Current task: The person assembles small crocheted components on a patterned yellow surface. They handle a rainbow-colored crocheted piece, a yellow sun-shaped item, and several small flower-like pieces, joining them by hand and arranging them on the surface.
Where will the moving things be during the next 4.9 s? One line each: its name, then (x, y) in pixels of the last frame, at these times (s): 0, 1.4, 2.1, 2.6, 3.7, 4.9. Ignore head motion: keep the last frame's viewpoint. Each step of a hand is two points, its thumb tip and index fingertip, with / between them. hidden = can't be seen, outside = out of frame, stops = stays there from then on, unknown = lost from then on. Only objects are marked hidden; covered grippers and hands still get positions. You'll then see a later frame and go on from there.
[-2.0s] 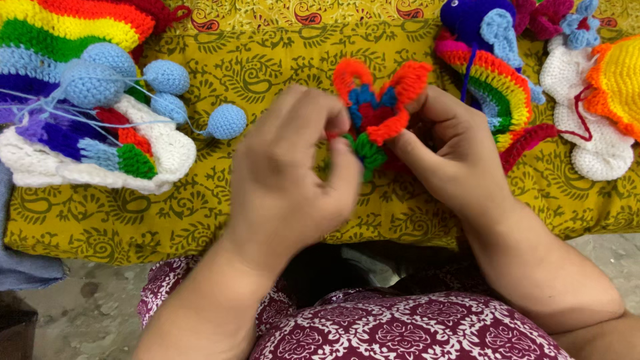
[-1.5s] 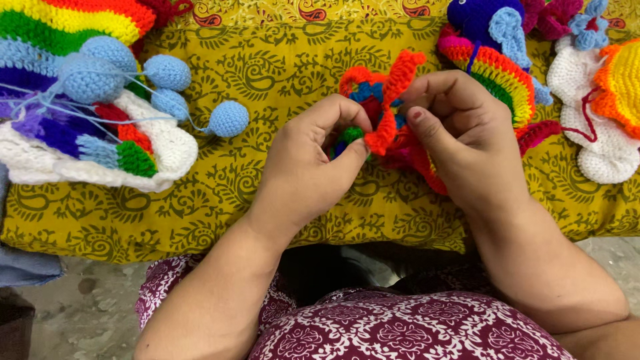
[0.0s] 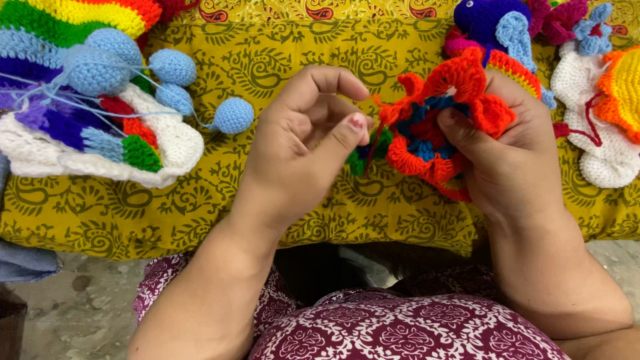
orange crocheted flower with blue center: (440, 125) (444, 128) (416, 154) (397, 180) (391, 186) (398, 185)
small green crocheted flower: (368, 150) (385, 170) (377, 158) (371, 147) (367, 169) (351, 170)
left hand: (368, 122)/(361, 94) (329, 93)/(346, 102) (363, 106)/(365, 115) (370, 112)/(368, 110) (373, 112)/(380, 118) (376, 124)/(380, 131)
right hand: (443, 117)/(443, 92) (455, 107)/(438, 67) (473, 148)/(492, 70) (417, 118)/(418, 116) (405, 182)/(408, 171) (402, 165)/(395, 140)

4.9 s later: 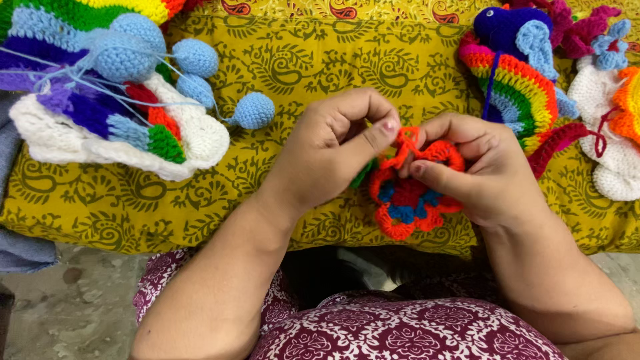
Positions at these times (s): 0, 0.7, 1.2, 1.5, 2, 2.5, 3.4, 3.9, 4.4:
small green crocheted flower: (366, 172) (364, 177) (366, 180) (374, 168) (374, 163) (374, 157) (372, 166) (370, 172) (374, 156)
left hand: (396, 128)/(398, 135) (384, 123)/(389, 144) (400, 135)/(396, 136) (401, 130)/(400, 118) (420, 149)/(410, 134) (401, 147)/(400, 135) (411, 152)/(413, 137) (399, 156)/(397, 149) (413, 167)/(412, 137)
right hand: (414, 169)/(409, 145) (410, 148)/(429, 116) (437, 142)/(441, 131) (444, 130)/(447, 126) (426, 140)/(435, 132) (439, 133)/(445, 129) (424, 136)/(438, 139) stops

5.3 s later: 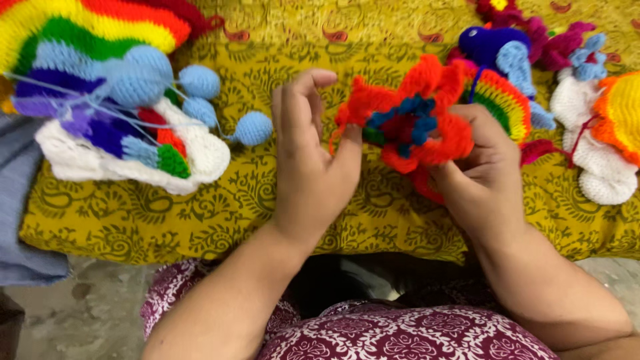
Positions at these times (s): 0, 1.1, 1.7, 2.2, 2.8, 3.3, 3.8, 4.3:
orange crocheted flower with blue center: (405, 120) (370, 152) (386, 139) (368, 158) (374, 158) (369, 156) (372, 162) (390, 162)
small green crocheted flower: (374, 134) (405, 116) (405, 116) (405, 116) (391, 124) (393, 124) (398, 129) (402, 118)
crimson crocheted strip: (536, 150) (536, 150) (546, 138) (540, 143) (537, 146) (536, 144) (536, 146) (528, 151)
left hand: (359, 117)/(334, 79) (369, 172)/(383, 114) (362, 145)/(372, 153) (359, 172)/(368, 177) (380, 165)/(371, 136) (374, 161)/(372, 128) (391, 149)/(383, 132) (388, 141)/(385, 133)
right hand: (420, 139)/(424, 121) (398, 165)/(399, 137) (424, 155)/(424, 136) (413, 164)/(415, 148) (415, 160)/(417, 144) (415, 174)/(412, 158) (409, 162)/(416, 151) (408, 154)/(415, 145)

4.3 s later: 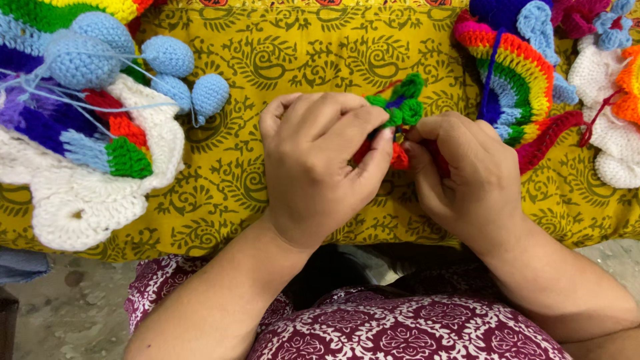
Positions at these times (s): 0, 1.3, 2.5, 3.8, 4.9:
orange crocheted flower with blue center: (388, 152) (377, 153) (388, 151) (392, 158) (404, 168)
small green crocheted flower: (398, 104) (396, 120) stops
crimson crocheted strip: (543, 138) (555, 130) (548, 124) (548, 128) (558, 123)
left hand: (384, 129)/(382, 121) (371, 121)/(374, 121) (377, 106)/(373, 103) (395, 128)/(385, 120) (390, 130)/(398, 112)
right hand: (408, 143)/(415, 133) (413, 147)/(405, 135) (422, 153)/(423, 144) (420, 143)/(429, 133) (429, 150)/(421, 145)

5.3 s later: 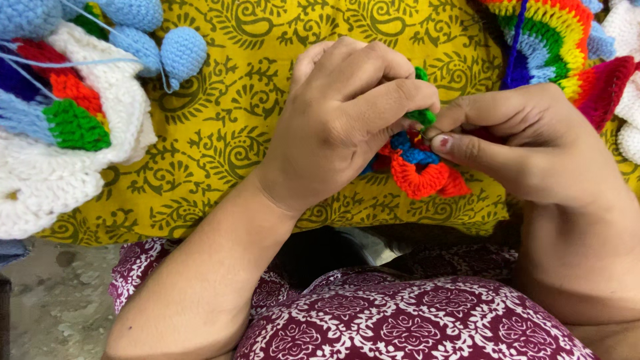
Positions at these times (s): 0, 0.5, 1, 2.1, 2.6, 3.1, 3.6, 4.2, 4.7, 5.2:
orange crocheted flower with blue center: (415, 162) (398, 163) (413, 100) (403, 98) (402, 100) (396, 116) (400, 118) (401, 145) (393, 158) (393, 169)
small green crocheted flower: (420, 100) (374, 58) (319, 56) (337, 32) stops
crimson crocheted strip: (600, 90) (615, 78) (639, 68) (624, 75) (632, 70) (617, 74) (620, 78) (617, 75) (600, 75) (597, 76)
left hand: (414, 113)/(429, 102) (392, 56)/(384, 40) (316, 66)/(308, 1) (377, 98)/(399, 61) (437, 160)/(417, 60) (391, 98)/(424, 74) (409, 92)/(404, 92) (436, 146)/(454, 110) (407, 149)/(421, 137) (412, 154)/(419, 147)
right hand: (445, 149)/(430, 141) (458, 169)/(461, 160) (470, 100)/(478, 95) (443, 116)/(448, 92) (459, 114)/(458, 83) (460, 126)/(475, 100) (461, 121)/(471, 88) (463, 132)/(477, 96) (457, 148)/(478, 119) (457, 158)/(473, 131)

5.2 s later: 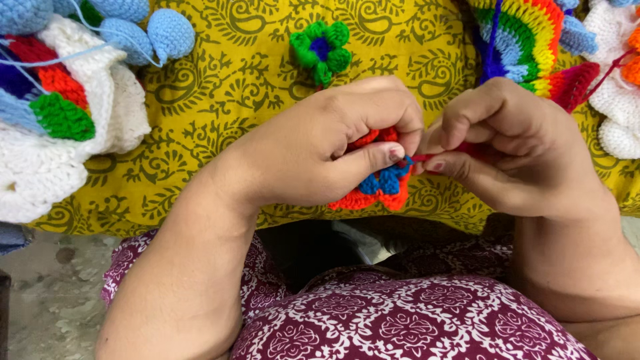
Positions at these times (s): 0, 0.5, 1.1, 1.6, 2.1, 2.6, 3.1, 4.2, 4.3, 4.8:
orange crocheted flower with blue center: (378, 175) (374, 178) (401, 118) (402, 99) (380, 110) (396, 113) (390, 155) (396, 158) (395, 158) (398, 121)
crimson crocheted strip: (572, 86) (581, 85) (594, 81) (593, 85) (599, 97) stops
left hand: (394, 161)/(401, 154) (397, 155)/(400, 151) (427, 127)/(413, 96) (415, 120)/(405, 91) (387, 122)/(406, 100) (422, 117)/(412, 95) (413, 112)/(424, 99) (429, 120)/(431, 114) (425, 135)/(421, 125) (425, 121)/(424, 87)
right hand: (442, 164)/(455, 138) (451, 176)/(448, 141) (450, 124)/(461, 87) (447, 120)/(453, 86) (444, 119)/(452, 87) (445, 117)/(446, 90) (446, 125)/(455, 92) (456, 121)/(448, 102) (452, 122)/(445, 103) (451, 118)/(462, 78)

